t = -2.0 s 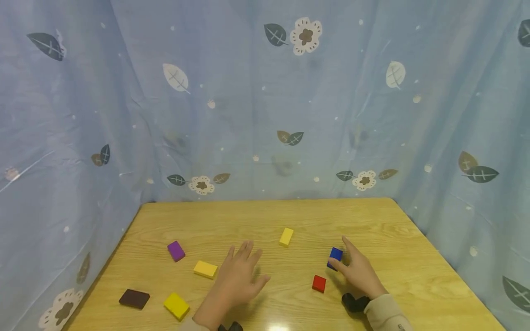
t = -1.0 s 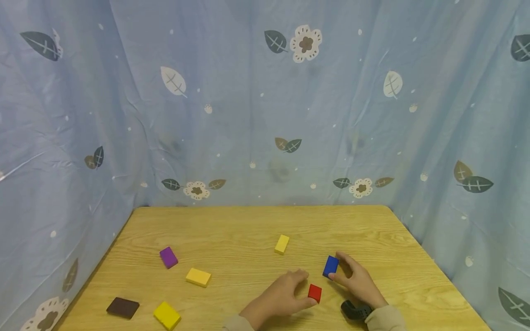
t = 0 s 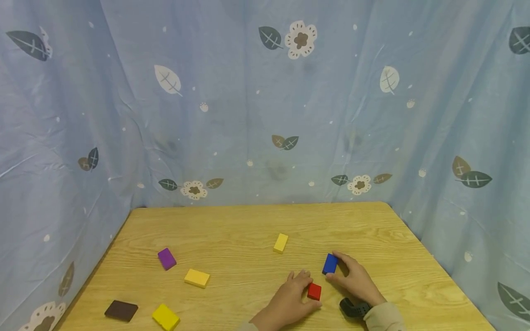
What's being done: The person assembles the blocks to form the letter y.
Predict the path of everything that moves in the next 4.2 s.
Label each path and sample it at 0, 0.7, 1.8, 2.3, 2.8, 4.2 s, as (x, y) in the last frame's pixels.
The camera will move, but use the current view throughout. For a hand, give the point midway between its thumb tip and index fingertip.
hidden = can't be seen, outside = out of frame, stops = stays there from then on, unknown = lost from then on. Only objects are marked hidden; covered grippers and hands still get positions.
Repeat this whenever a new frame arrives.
small red cube block: (315, 291) (315, 290) (311, 284) (308, 283) (297, 281) (268, 279)
blue rectangular block: (330, 264) hidden (331, 263) (332, 264) (323, 265) (279, 259)
left hand: (321, 294) (320, 292) (316, 284) (313, 283) (300, 281) (272, 279)

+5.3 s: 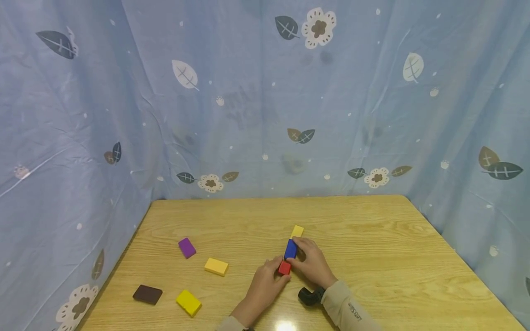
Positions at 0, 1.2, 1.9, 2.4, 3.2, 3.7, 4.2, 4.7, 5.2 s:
left hand: (289, 268) (288, 267) (290, 262) (291, 263) (290, 262) (287, 263) (261, 263) (228, 258) (217, 263)

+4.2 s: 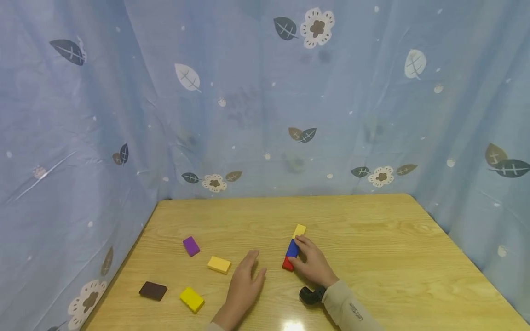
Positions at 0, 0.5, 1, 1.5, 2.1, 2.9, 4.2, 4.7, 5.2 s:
pale yellow rectangular block: (219, 265) (219, 265) (220, 264) (220, 264) (228, 261) (241, 258) (274, 253) stops
left hand: (263, 261) (231, 256) (220, 261) (220, 263) (229, 261) (244, 259) (278, 254) stops

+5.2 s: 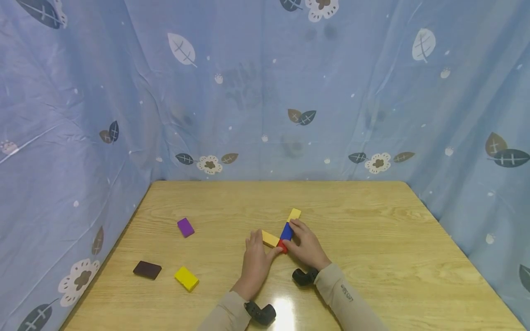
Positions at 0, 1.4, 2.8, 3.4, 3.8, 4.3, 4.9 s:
purple rectangular block: (185, 227) (185, 227) (185, 226) (183, 226) (182, 223) (190, 214) (214, 213)
left hand: (272, 241) (220, 229) (182, 227) (181, 226) (179, 224) (187, 214) (212, 213)

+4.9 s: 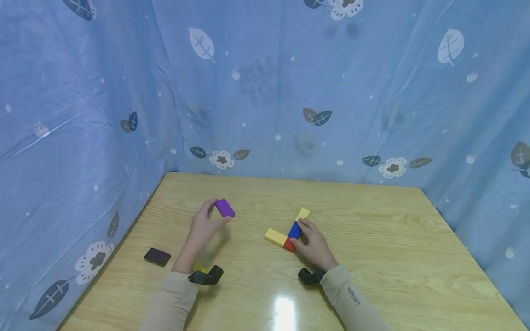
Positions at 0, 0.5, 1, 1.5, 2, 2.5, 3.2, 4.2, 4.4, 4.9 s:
purple rectangular block: (225, 208) (240, 211) (253, 220) (256, 225) stops
left hand: (223, 207) (239, 211) (251, 219) (258, 226) (259, 227) (259, 228) (254, 238) (199, 261) (197, 263) (194, 268)

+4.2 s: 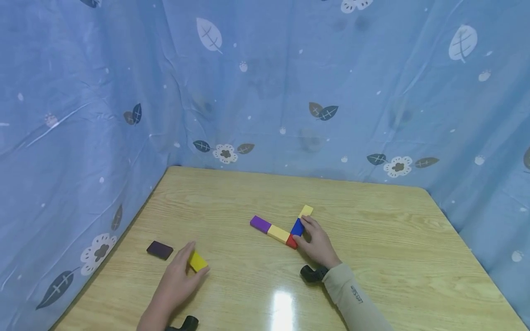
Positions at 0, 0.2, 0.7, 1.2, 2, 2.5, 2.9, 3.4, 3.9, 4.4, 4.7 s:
bright yellow rectangular block: (198, 262) (197, 262) (198, 263) (199, 258) (205, 257) (228, 261) (258, 269) (284, 264) (287, 261) stops
left hand: (202, 256) (200, 258) (197, 263) (199, 259) (205, 259) (227, 262) (257, 267) (284, 263) (287, 260) stops

